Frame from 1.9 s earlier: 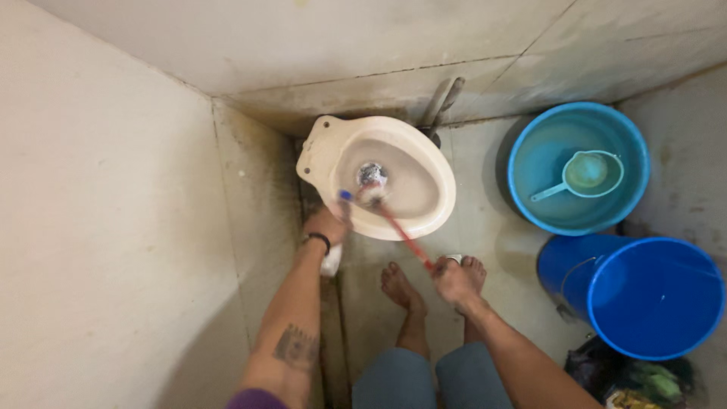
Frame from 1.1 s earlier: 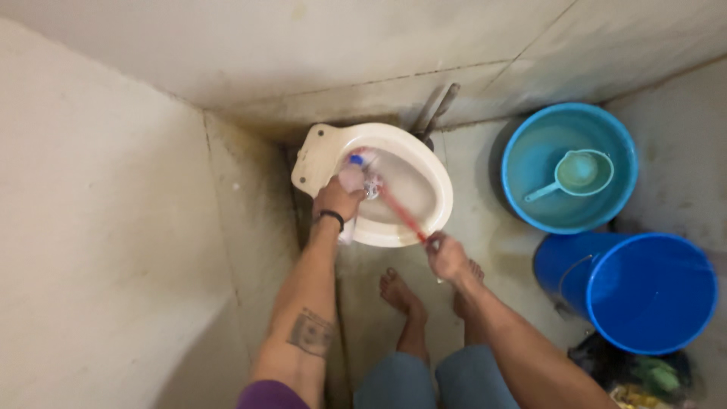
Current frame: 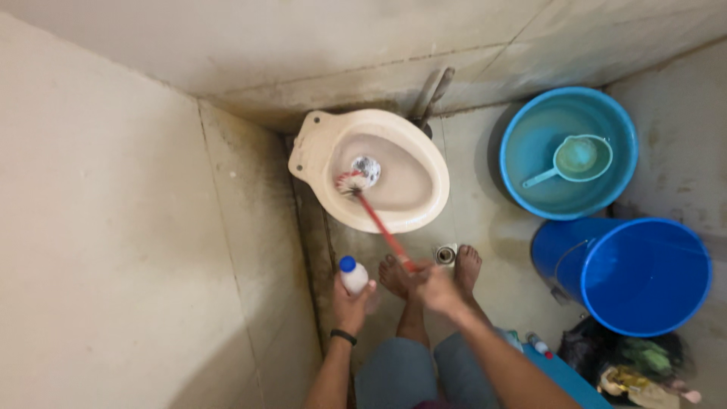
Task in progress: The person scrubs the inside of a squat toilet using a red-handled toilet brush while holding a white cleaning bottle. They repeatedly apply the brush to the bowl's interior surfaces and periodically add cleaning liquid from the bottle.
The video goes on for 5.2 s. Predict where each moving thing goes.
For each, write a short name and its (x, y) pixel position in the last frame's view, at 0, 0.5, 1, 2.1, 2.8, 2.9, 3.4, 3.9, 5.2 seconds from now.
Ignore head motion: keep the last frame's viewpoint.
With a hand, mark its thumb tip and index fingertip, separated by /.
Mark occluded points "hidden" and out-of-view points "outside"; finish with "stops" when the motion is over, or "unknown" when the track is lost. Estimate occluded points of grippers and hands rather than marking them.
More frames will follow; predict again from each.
red-handled toilet brush: (381, 225) (385, 233) (413, 221) (408, 188) (396, 193) (393, 177) (367, 190) (381, 185) (369, 192)
white cleaning bottle with blue cap: (354, 278) (358, 279) (357, 281) (359, 285) (368, 268) (370, 266) (367, 271) (367, 272) (352, 275)
left hand: (372, 283)/(354, 271) (375, 283)/(353, 269) (374, 285)/(352, 269) (377, 291)/(354, 273) (387, 270)/(364, 254) (391, 268)/(367, 253) (387, 272)/(363, 258) (388, 274)/(367, 262) (370, 279)/(346, 261)
right hand: (419, 287)/(414, 272) (415, 295)/(415, 295) (445, 267)/(446, 260) (442, 211)/(446, 211) (421, 216)/(426, 214) (416, 204)/(420, 202) (397, 230)/(397, 229) (408, 225)/(409, 224) (394, 238)/(396, 239)

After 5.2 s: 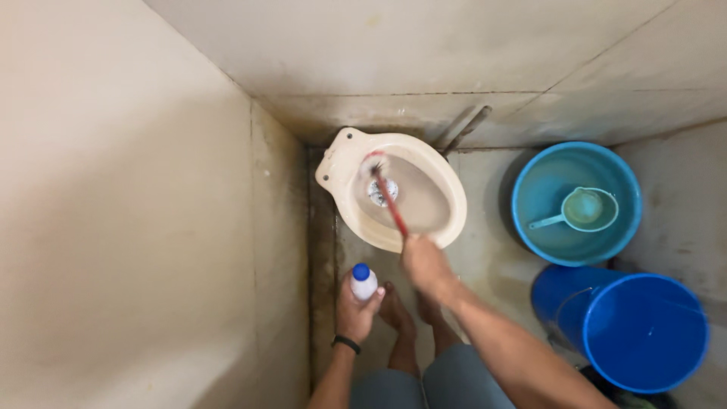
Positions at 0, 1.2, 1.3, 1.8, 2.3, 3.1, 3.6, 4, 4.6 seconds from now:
red-handled toilet brush: (391, 204) (422, 228) (429, 211) (409, 207) (402, 222) (425, 225) (435, 191) (439, 188) (418, 186)
white cleaning bottle with blue cap: (363, 284) (362, 277) (363, 276) (361, 277) (364, 279) (375, 284) (375, 285) (378, 286) (382, 286)
left hand: (381, 290)/(359, 269) (380, 282)/(359, 262) (381, 283)/(361, 264) (380, 283)/(361, 264) (384, 282)/(364, 267) (395, 286)/(369, 271) (395, 286)/(372, 272) (397, 288)/(375, 273) (401, 291)/(374, 274)
right hand: (410, 252)/(411, 254) (442, 264)/(445, 262) (450, 252)/(449, 252) (432, 253)/(430, 249) (439, 256)/(437, 252) (465, 253)/(458, 248) (477, 233)/(475, 227) (485, 225)/(483, 228) (461, 218)/(457, 215)

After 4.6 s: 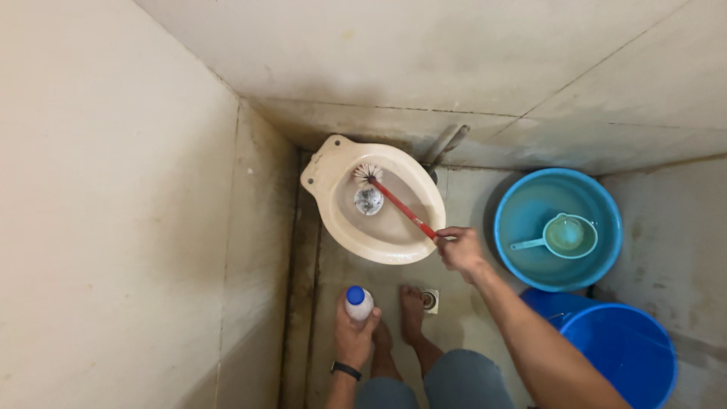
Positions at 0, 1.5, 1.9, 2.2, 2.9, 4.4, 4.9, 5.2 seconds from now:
red-handled toilet brush: (402, 207) (354, 196) (357, 203) (365, 207) (380, 218) (350, 229) (340, 243) (339, 213)
white cleaning bottle with blue cap: (359, 304) (355, 302) (354, 305) (354, 306) (351, 309) (327, 315) stops
left hand: (378, 311)/(353, 292) (374, 306)/(348, 289) (373, 308)/(348, 292) (373, 309)/(346, 292) (369, 313)/(343, 296) (345, 319)/(326, 300) (344, 319)/(322, 299) (347, 321)/(328, 301)
right hand: (442, 241)/(439, 238) (402, 230)/(396, 221) (407, 243)/(401, 230) (412, 250)/(406, 238) (408, 275)/(408, 267) (378, 285)/(381, 286) (375, 301)/(375, 287) (369, 263)/(369, 259)

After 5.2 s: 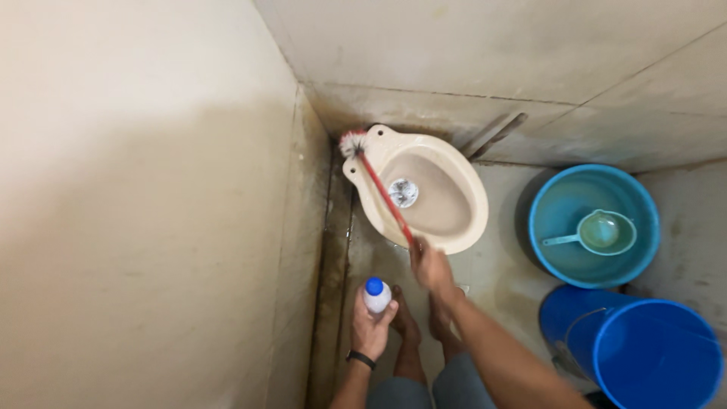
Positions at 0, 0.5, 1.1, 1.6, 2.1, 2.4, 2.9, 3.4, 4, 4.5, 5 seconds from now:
red-handled toilet brush: (385, 197) (386, 200) (406, 269) (436, 266) (475, 280) (463, 284) (504, 283) (501, 270) (495, 260) (495, 240) (480, 213)
white cleaning bottle with blue cap: (377, 298) (377, 295) (385, 298) (397, 311) (417, 315) (427, 306) (446, 293) (451, 224) (434, 228) (460, 224) (473, 250)
left hand: (396, 302)/(375, 282) (396, 300)/(370, 278) (404, 304)/(381, 280) (417, 316)/(390, 292) (437, 322)/(411, 299) (448, 313)/(420, 288) (471, 282)/(444, 266) (480, 210)/(447, 197) (463, 221)/(437, 197) (488, 213)/(458, 198) (496, 259)/(466, 240)
right hand: (415, 247)/(414, 244) (417, 250)/(417, 249) (443, 328)/(442, 316) (464, 327)/(463, 314) (512, 348)/(511, 331) (504, 349)/(503, 339) (526, 351)/(526, 337) (525, 341)/(524, 324) (502, 331)/(502, 320) (513, 314)/(515, 299) (534, 277)/(529, 266)

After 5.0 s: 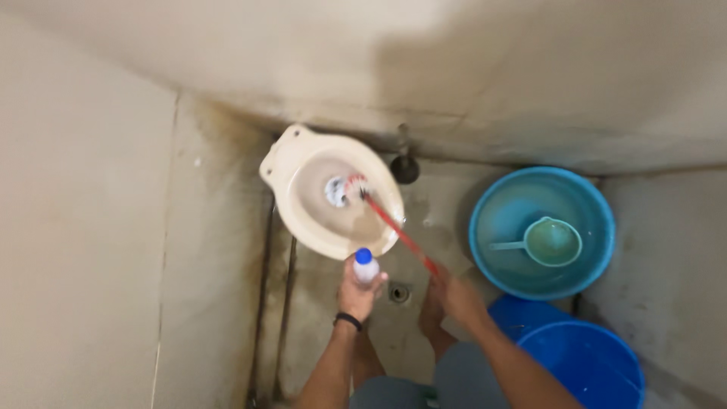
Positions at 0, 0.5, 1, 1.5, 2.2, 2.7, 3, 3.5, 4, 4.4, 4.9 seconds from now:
red-handled toilet brush: (394, 226) (361, 213) (332, 220) (348, 240) (355, 194) (369, 196) (403, 193) (365, 213) (370, 248) (314, 204) (292, 211)
white cleaning bottle with blue cap: (365, 269) (359, 321) (322, 318) (286, 314) (277, 304) (259, 291) (268, 285) (256, 274) (243, 271) (255, 254) (248, 203)
left hand: (384, 279)/(363, 259) (376, 323)/(355, 310) (338, 321)/(320, 301) (302, 317)/(281, 299) (294, 308)/(274, 289) (276, 292)/(256, 274) (281, 286)/(264, 271) (267, 268)/(257, 257) (257, 257)/(243, 240) (272, 227)/(262, 217) (267, 179)/(265, 175)
right hand: (442, 293)/(440, 280) (396, 258)/(392, 249) (356, 254)/(357, 253) (373, 276)/(379, 282) (388, 238)/(392, 232) (402, 238)/(404, 229) (422, 241)/(425, 233) (388, 286)/(396, 268) (386, 299)/(390, 287) (329, 267)/(339, 251) (317, 268)/(323, 249)

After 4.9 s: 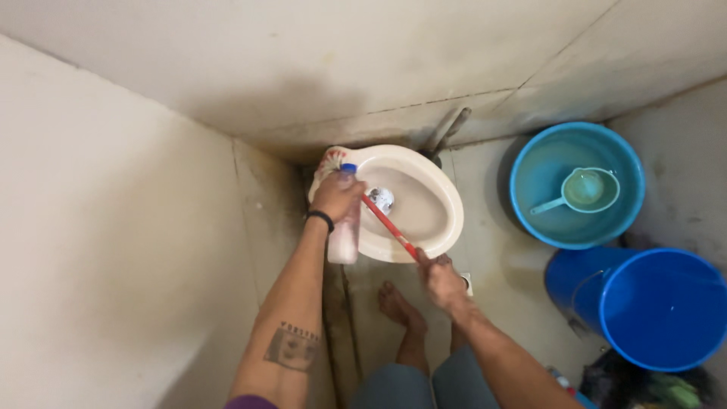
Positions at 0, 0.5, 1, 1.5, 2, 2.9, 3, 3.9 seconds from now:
red-handled toilet brush: (381, 216) (377, 208) (364, 210) (361, 233) (365, 232) (368, 223) (364, 241) (374, 213)
white cleaning bottle with blue cap: (345, 215) (357, 281) (359, 317) (356, 327) (354, 326) (362, 316) (361, 320) (357, 311)
left hand: (364, 184)/(353, 184) (373, 275)/(359, 265) (379, 314)/(365, 304) (373, 325)/(359, 315) (372, 319)/(362, 315) (379, 310)/(368, 304) (377, 312)/(368, 307) (374, 304)/(365, 302)
right hand: (422, 265)/(422, 246) (416, 264)/(417, 249) (401, 264)/(405, 262) (405, 285)/(403, 268) (409, 277)/(407, 261) (413, 271)/(410, 257) (412, 286)/(406, 268) (416, 273)/(418, 264)

